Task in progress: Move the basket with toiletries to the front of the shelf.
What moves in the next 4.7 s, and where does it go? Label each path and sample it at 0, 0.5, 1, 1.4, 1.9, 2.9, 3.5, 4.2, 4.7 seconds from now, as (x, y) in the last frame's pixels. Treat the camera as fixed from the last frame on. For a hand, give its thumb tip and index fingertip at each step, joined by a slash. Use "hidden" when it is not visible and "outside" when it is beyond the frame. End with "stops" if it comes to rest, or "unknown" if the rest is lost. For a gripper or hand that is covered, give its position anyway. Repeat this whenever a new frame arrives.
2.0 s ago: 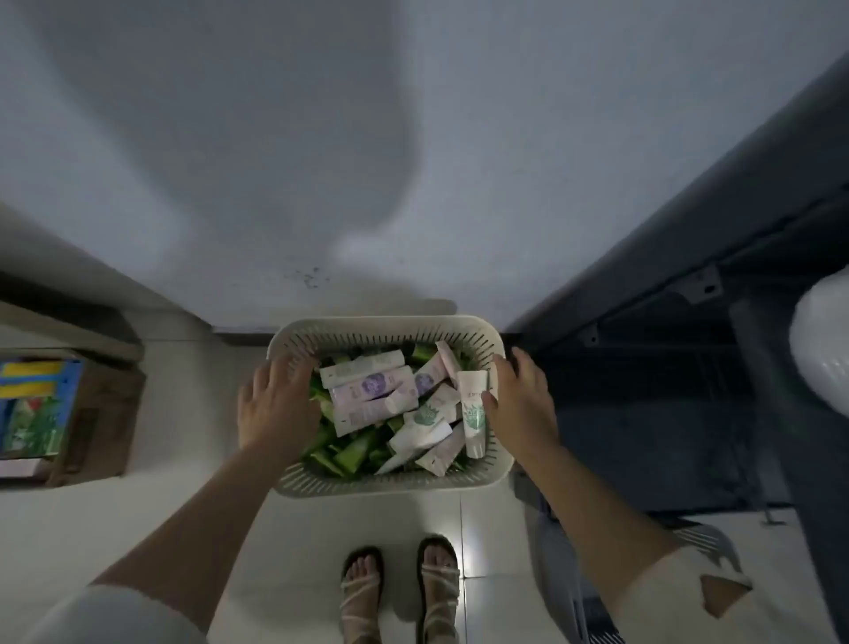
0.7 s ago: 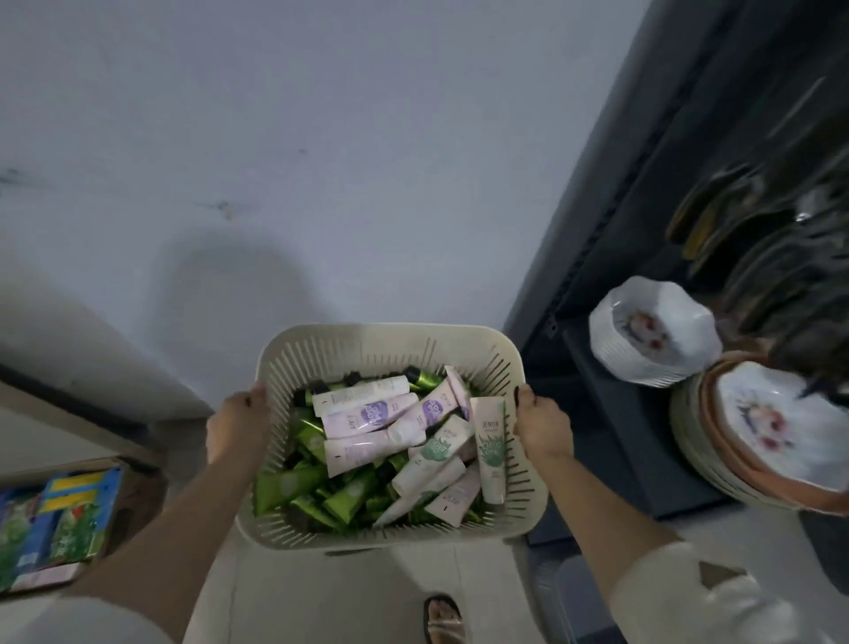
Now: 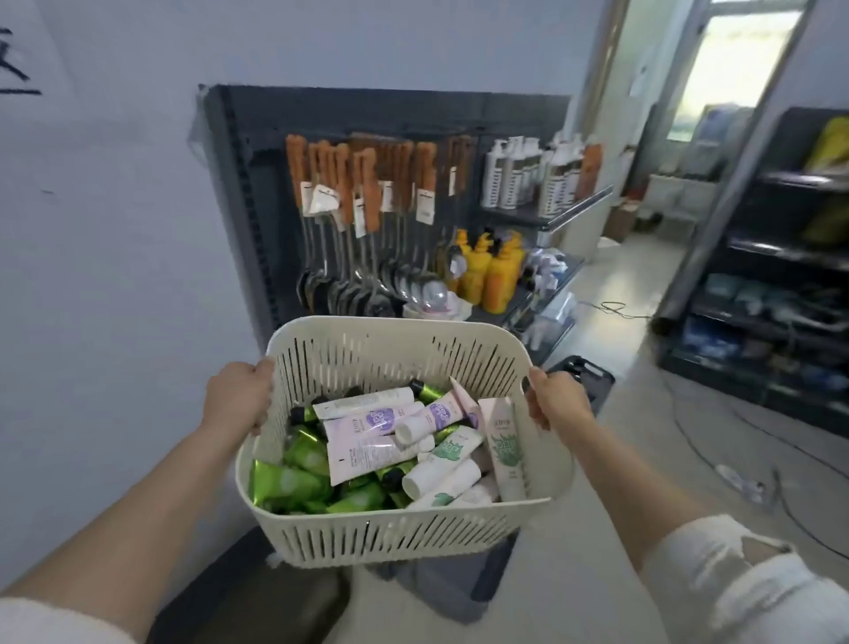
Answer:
cream slotted plastic basket: (398, 445) (718, 443) outside outside outside outside outside outside outside
left hand: (268, 359)/(272, 389) (596, 338)/(598, 361) (757, 322)/(758, 340) outside outside outside outside outside outside
right hand: (534, 371)/(526, 402) outside outside outside outside outside outside outside outside

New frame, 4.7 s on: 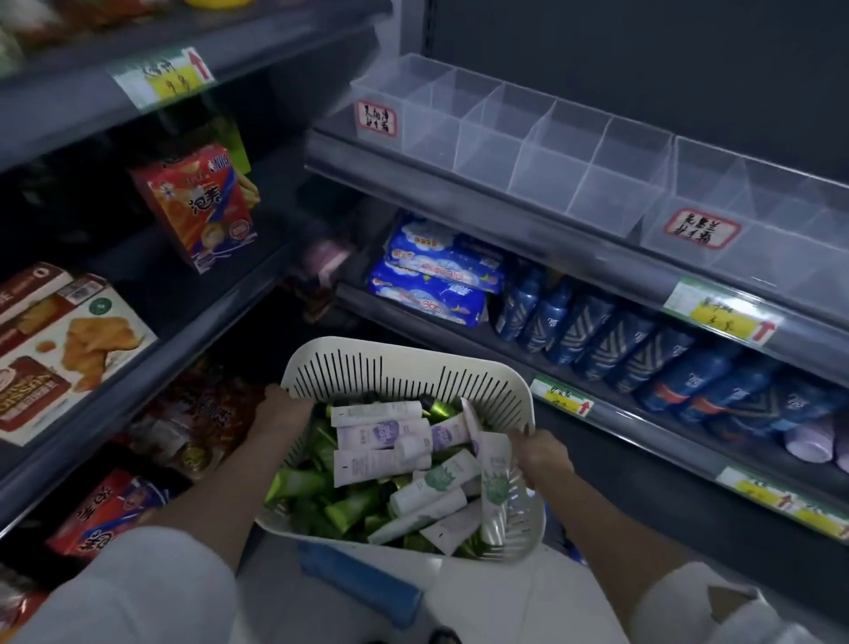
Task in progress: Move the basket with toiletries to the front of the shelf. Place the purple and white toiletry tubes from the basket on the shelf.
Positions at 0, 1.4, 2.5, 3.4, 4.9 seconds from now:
cream slotted plastic basket: (405, 451) (415, 432) stops
lilac tube with purple label: (435, 437) (447, 433) (361, 318) outside (388, 48)
lilac tube with purple label: (472, 425) (468, 417) (417, 357) outside (433, 27)
left hand: (310, 401)/(278, 393) (430, 444)/(421, 422) (376, 342)/(354, 328) outside (331, 231)/(315, 204)
right hand: (509, 426)/(516, 447) (474, 423)/(471, 415) (393, 357)/(404, 319) outside (387, 181)/(385, 156)

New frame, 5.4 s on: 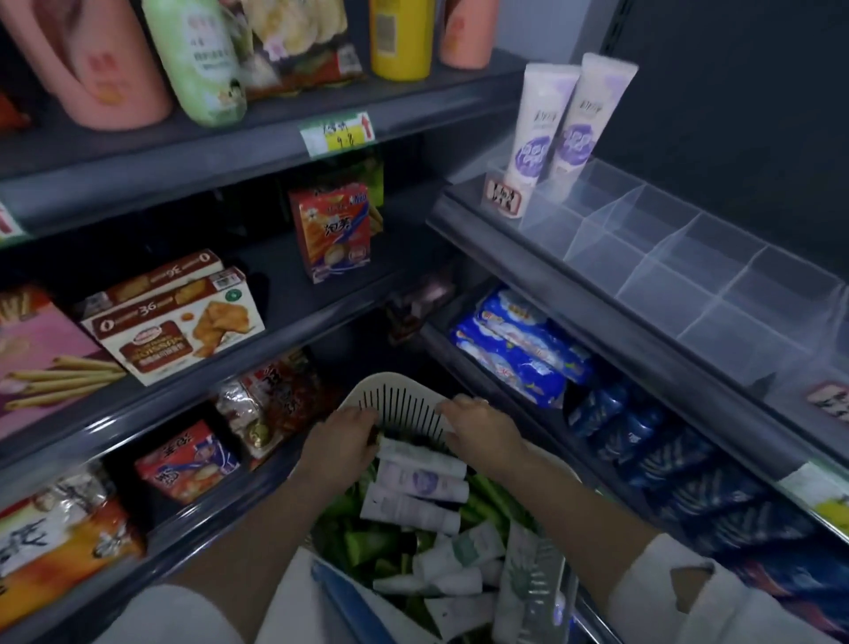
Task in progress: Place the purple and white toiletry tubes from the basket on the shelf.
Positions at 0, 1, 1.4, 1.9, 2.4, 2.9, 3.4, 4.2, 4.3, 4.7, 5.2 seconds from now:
lilac tube with purple label: (422, 482) (408, 465) (382, 380) (573, 152) (617, 132) (587, 164) (575, 179) stops
white tube with green label: (422, 458) (405, 428) (428, 361) (676, 87) (619, 153) (616, 165) (628, 148) stops
lilac tube with purple label: (410, 511) (410, 511) (410, 511) (410, 511) (410, 511) (410, 511) (410, 511) (410, 511) (395, 499) (450, 471) (465, 444)
white tube with green label: (458, 552) (458, 552) (458, 552) (458, 552) (458, 552) (458, 552) (458, 552) (458, 552) (458, 552) (459, 553) (432, 485)
left hand: (376, 439)/(378, 415) (387, 450)/(384, 440) (366, 348)/(375, 346) (581, 61)/(588, 54) (643, 53)/(643, 39) (616, 113)/(612, 67) (454, 252)/(458, 226) (373, 497)/(374, 480) (370, 499)/(377, 483) (436, 533)/(419, 538) (395, 491)/(399, 469)
right hand: (447, 425)/(444, 406) (414, 460)/(421, 429) (401, 368)/(423, 334) (656, 115)/(657, 73) (619, 153)/(623, 130) (630, 166)/(644, 131) (565, 219)/(570, 177) (414, 521)/(412, 489) (414, 515)/(410, 489) (464, 499)/(470, 473) (468, 470)/(473, 431)

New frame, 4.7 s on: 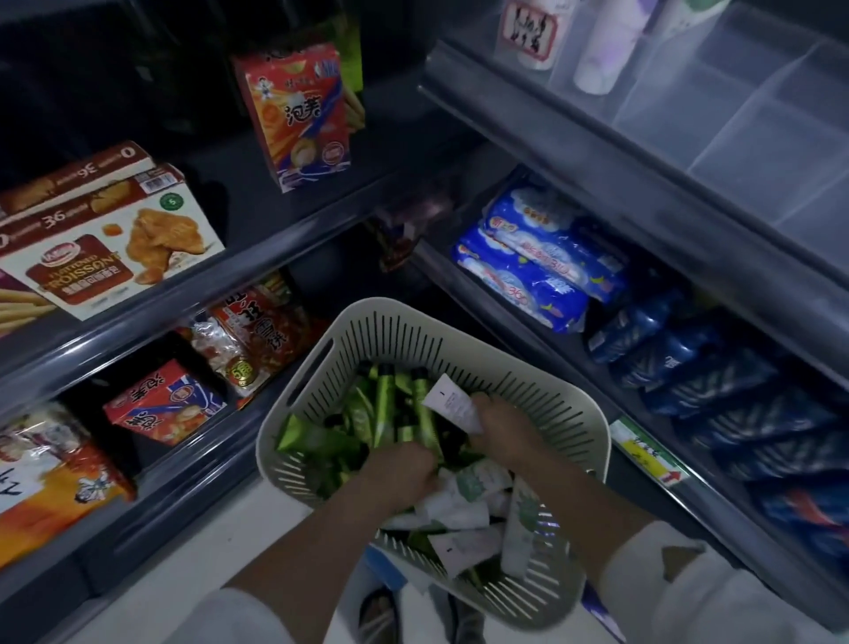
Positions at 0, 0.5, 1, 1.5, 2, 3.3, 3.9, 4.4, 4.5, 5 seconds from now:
lilac tube with purple label: (454, 405) (472, 375) outside outside outside outside outside outside stops
white tube with green label: (464, 487) (436, 425) (469, 111) outside outside outside outside outside stops
left hand: (439, 470)/(420, 475) (392, 428)/(395, 405) (465, 150)/(431, 167) outside outside outside outside outside outside (494, 133)/(502, 62)
right hand: (469, 433)/(474, 406) (475, 403)/(479, 360) (554, 107)/(572, 12) outside outside outside outside outside outside (665, 155)/(651, 58)

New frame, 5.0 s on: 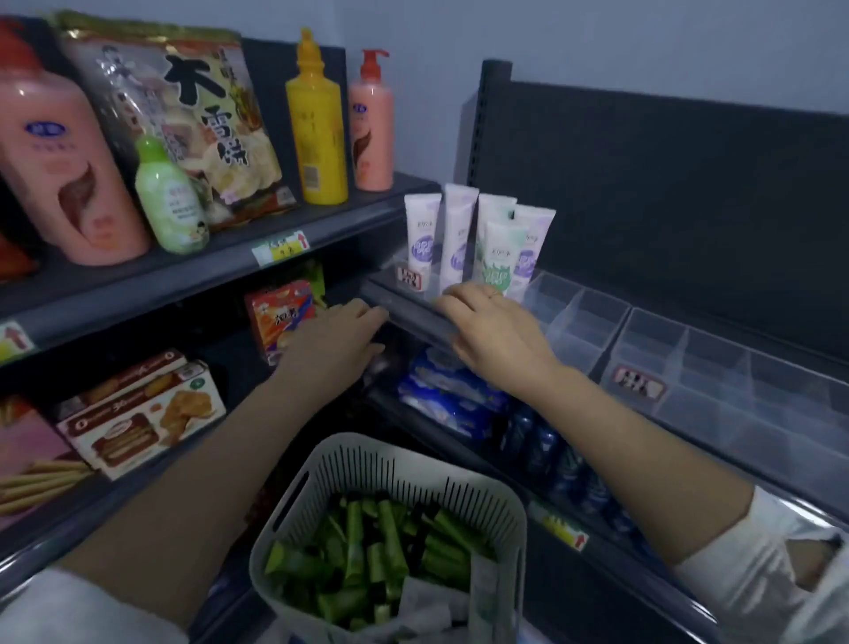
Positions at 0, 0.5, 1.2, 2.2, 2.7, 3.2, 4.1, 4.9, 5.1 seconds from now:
white tube with green label: hidden (401, 628) (416, 627) (439, 395) (557, 230) (555, 291) (542, 290) stops
white tube with green label: (435, 598) (435, 598) (416, 597) (495, 383) (608, 216) (576, 274) (577, 248) stops
left hand: (384, 340)/(385, 311) (392, 513)/(396, 494) (383, 642)/(377, 620) (442, 368)/(436, 352) (556, 203)/(545, 189) (559, 266)/(554, 253) (525, 213)/(526, 187) (378, 495)/(376, 479) (400, 547)/(399, 538)
right hand: (458, 340)/(442, 307) (454, 518)/(434, 490) (434, 588)/(435, 597) (489, 359)/(482, 317) (589, 182)/(625, 123) (551, 245)/(566, 235) (560, 186)/(579, 185) (437, 482)/(443, 468) (461, 532)/(465, 527)

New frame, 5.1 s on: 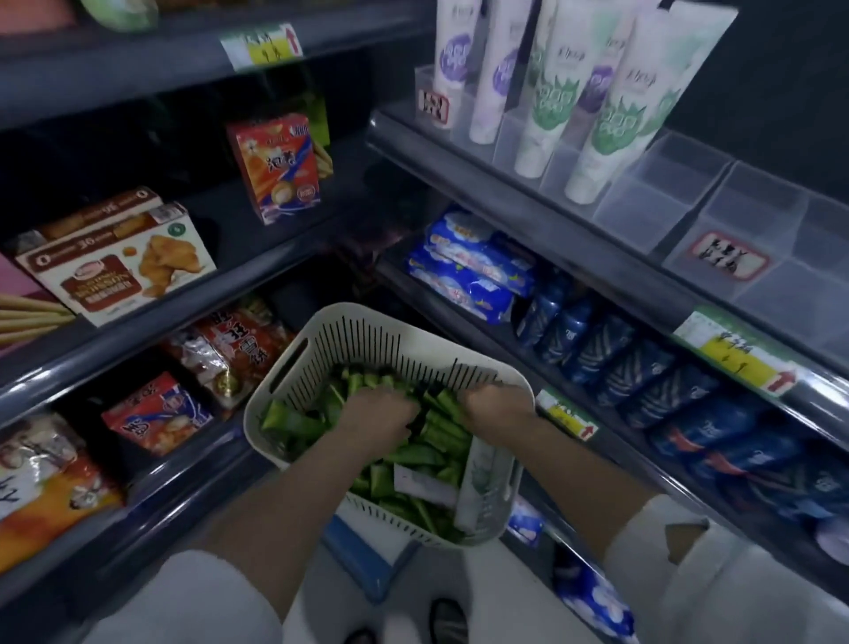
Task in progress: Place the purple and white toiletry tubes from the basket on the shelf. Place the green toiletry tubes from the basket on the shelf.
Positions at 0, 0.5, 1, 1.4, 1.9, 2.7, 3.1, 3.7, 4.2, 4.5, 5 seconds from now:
lilac tube with purple label: (424, 486) (431, 492) (426, 470) (422, 349) (585, 51) (666, 164) (678, 153) (682, 157) (682, 157) (682, 157) hidden
white tube with green label: (476, 483) (474, 487) (461, 475) (456, 380) (679, 88) (771, 99) (787, 61) (787, 61) (787, 61) hidden hidden
left hand: (401, 417)/(400, 409) (397, 479)/(400, 479) (397, 456)/(399, 464) (408, 323)/(413, 338) outside (754, 34)/(730, 38) (795, 9)/(729, 19) (429, 11)/(394, 19) (338, 291)/(325, 282) (350, 348)/(344, 345) (357, 409)/(348, 379)
right hand: (466, 409)/(470, 405) (481, 446)/(470, 439) (483, 455)/(471, 438) (475, 365)/(470, 348) (662, 48)/(686, 0) (781, 31)/(751, 43) (791, 13)/outside (540, 17)/outside (394, 298)/(391, 280) (394, 357)/(390, 345) (380, 409)/(372, 391)

